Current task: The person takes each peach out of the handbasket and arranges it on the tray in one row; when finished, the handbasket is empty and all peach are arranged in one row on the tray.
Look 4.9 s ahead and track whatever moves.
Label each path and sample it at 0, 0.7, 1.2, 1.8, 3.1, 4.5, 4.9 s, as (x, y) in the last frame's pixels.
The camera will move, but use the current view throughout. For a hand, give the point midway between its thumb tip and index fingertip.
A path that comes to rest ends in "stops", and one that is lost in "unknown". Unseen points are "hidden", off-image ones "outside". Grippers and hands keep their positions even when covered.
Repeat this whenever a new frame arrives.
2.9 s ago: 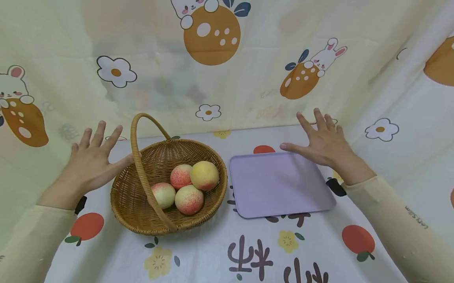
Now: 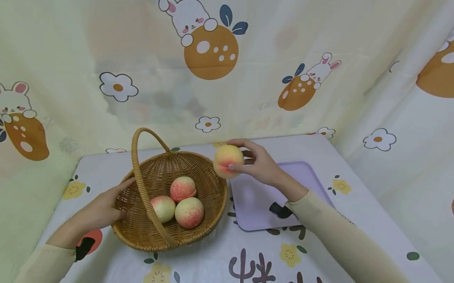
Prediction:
yellow peach with red tip: (228, 161) (244, 184) stops
red-speckled cream peach: (189, 212) (189, 212) (189, 212) (189, 212) (188, 213) (203, 182) (232, 165)
right hand: (235, 156) (247, 173) (251, 181) (235, 154) (196, 208) (211, 180) (239, 161)

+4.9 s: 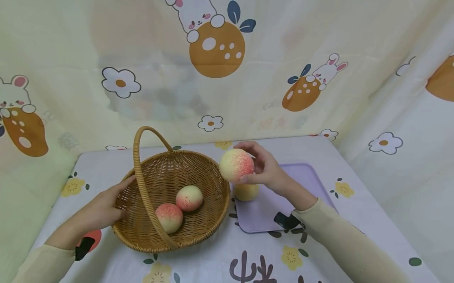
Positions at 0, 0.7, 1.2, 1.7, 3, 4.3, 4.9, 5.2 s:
red-speckled cream peach: (236, 166) (271, 176) (269, 181) (270, 185) stops
rosy red peach: (189, 198) (189, 198) (189, 198) (189, 198) (190, 197) (206, 174) (266, 164) (288, 165)
right hand: (243, 162) (276, 171) (275, 177) (275, 180) (189, 189) (209, 176) (265, 165) (285, 164)

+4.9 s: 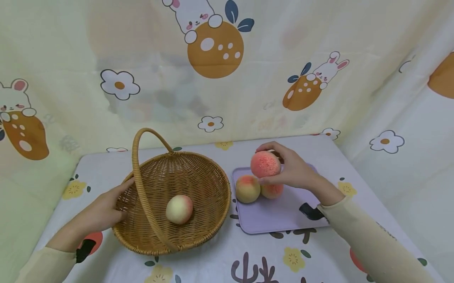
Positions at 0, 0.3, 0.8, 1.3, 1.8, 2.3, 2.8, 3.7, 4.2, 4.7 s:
rosy red peach: (265, 165) (288, 166) (294, 181) (295, 185) stops
pale peach with pink blush: (179, 209) (179, 209) (179, 209) (179, 209) (179, 209) (179, 209) (182, 211) (183, 214) (181, 197) (214, 173)
right hand: (265, 165) (286, 164) (293, 178) (296, 182) (278, 168) (212, 175) (185, 195) (193, 214) (189, 197) (221, 167)

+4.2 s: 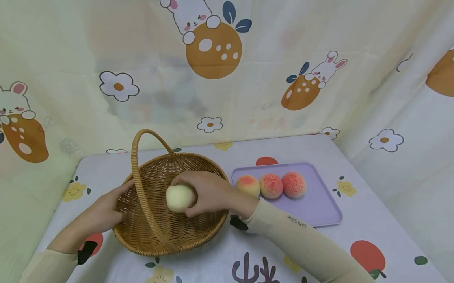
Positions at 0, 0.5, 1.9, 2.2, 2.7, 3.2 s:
pale peach with pink blush: (181, 197) (213, 173) (320, 175) (320, 179) (317, 185) (317, 184)
right hand: (189, 198) (220, 167) (319, 172) (320, 176) (318, 182) (319, 181)

